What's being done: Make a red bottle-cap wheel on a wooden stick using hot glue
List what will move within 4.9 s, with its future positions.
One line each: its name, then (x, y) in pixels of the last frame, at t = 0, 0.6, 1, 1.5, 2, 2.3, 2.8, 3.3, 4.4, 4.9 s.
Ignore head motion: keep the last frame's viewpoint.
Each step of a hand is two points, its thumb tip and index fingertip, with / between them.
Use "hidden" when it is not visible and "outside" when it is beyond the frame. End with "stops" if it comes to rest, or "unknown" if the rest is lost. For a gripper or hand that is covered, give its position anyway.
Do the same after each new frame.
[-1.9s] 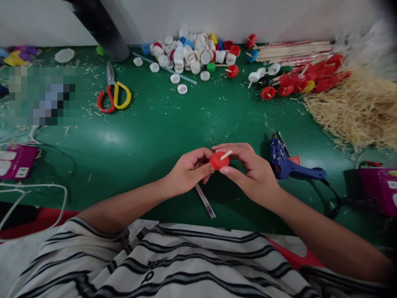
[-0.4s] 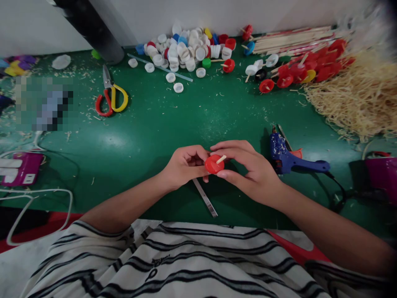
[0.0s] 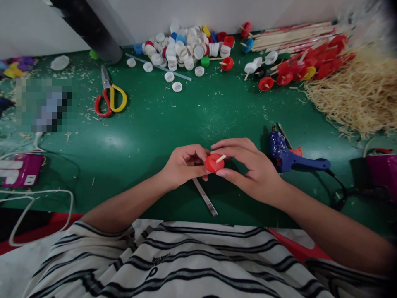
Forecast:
red bottle-cap wheel on a wooden stick: (215, 163) (214, 164) (214, 165) (214, 164) (214, 165) (214, 166) (213, 166) (211, 164) (208, 162) (202, 150)
blue hot glue gun: (287, 158) (287, 158) (287, 158) (287, 158) (287, 158) (287, 158) (287, 158) (287, 158) (309, 133) (290, 161)
left hand: (215, 175)/(205, 165) (213, 174)/(205, 165) (214, 175)/(204, 165) (214, 174)/(206, 165) (213, 176)/(205, 165) (213, 174)/(206, 165) (213, 173)/(203, 165) (212, 172)/(203, 164) (208, 170)/(201, 162) (202, 158)/(196, 153)
right hand: (215, 172)/(211, 158) (215, 174)/(210, 158) (214, 178)/(208, 155) (214, 177)/(211, 159) (215, 177)/(211, 159) (215, 177)/(211, 159) (215, 176)/(211, 158) (308, 132)/(327, 80) (297, 152)/(297, 134) (262, 176)/(261, 169)

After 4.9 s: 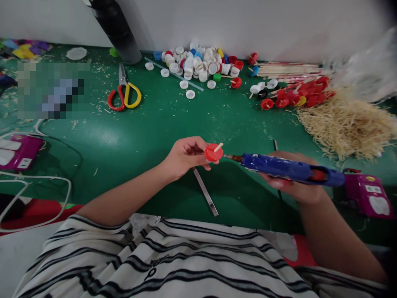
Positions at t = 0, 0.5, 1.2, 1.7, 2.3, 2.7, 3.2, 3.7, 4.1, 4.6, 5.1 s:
red bottle-cap wheel on a wooden stick: (214, 152) (214, 154) (215, 155) (216, 156) (215, 156) (216, 156) (216, 156) (216, 157) (216, 157) (217, 159) (217, 161)
blue hot glue gun: (288, 169) (273, 170) (271, 170) (271, 171) (271, 172) (272, 173) (273, 173) (275, 172) stops
left hand: (214, 159)/(207, 155) (216, 160)/(208, 155) (216, 162)/(209, 157) (216, 162)/(209, 157) (217, 162)/(209, 157) (217, 162)/(209, 157) (217, 163)/(209, 157) (217, 164)/(210, 158) (216, 164)/(211, 159) stops
right hand: (264, 180)/(264, 174) (253, 178)/(257, 175) (254, 178)/(259, 175) (253, 179)/(259, 176) (254, 180)/(259, 176) stops

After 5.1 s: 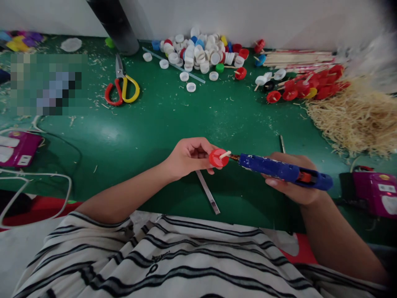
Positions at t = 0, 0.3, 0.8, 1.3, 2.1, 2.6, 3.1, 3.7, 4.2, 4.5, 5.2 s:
blue hot glue gun: (282, 171) (283, 171) (285, 172) (286, 172) (294, 170) (297, 171) (298, 173) (293, 174) (290, 176) (291, 176) (295, 175)
right hand: (261, 178)/(267, 175) (263, 179)/(268, 177) (266, 180)/(272, 180) (266, 180)/(272, 180) (269, 179)/(276, 180) (274, 180)/(280, 181) (274, 182)/(277, 180) (272, 181)/(276, 181) (269, 185)/(272, 180) (269, 184)/(272, 181) (274, 183)/(269, 171)

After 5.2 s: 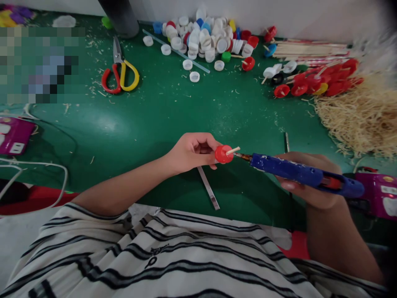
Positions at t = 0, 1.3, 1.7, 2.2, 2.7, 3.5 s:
blue hot glue gun: (301, 174) (293, 181) (293, 180) (295, 181) (297, 180) (306, 180)
right hand: (278, 182)/(274, 169) (271, 182)/(277, 177) (270, 182)/(279, 177) (270, 182)/(277, 178) (271, 180)/(279, 177) (275, 181)/(281, 176)

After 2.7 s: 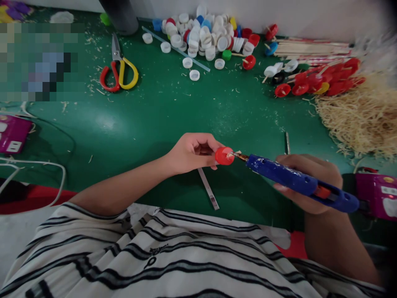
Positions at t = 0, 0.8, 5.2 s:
red bottle-cap wheel on a wooden stick: (225, 156) (224, 156) (224, 166)
blue hot glue gun: (298, 180) (307, 180) hidden
left hand: (226, 164)/(218, 155) (224, 164)/(218, 156) (221, 172)/(217, 165)

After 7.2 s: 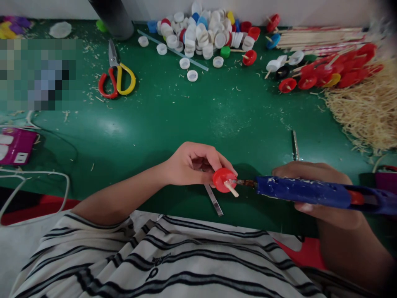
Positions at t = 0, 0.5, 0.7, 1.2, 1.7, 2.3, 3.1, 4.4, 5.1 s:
red bottle-cap wheel on a wooden stick: (225, 180) (225, 179) (225, 178) (226, 172) (227, 172) (227, 172) (224, 168) (223, 165) (221, 163)
blue hot glue gun: (319, 193) (320, 193) (323, 193) (321, 202) (320, 197) (318, 191) (294, 131) (332, 167) (362, 184)
left hand: (221, 187)/(217, 177) (223, 185)/(218, 176) (223, 185)/(216, 176) (224, 177)/(215, 170) (224, 178)/(218, 169) (224, 177)/(217, 170) (223, 173)/(215, 165) (222, 174)/(214, 164) (220, 170)/(213, 161)
right hand: (292, 206)/(283, 193) (293, 206)/(287, 193) (293, 204)/(286, 193) (285, 202)/(292, 198) unknown

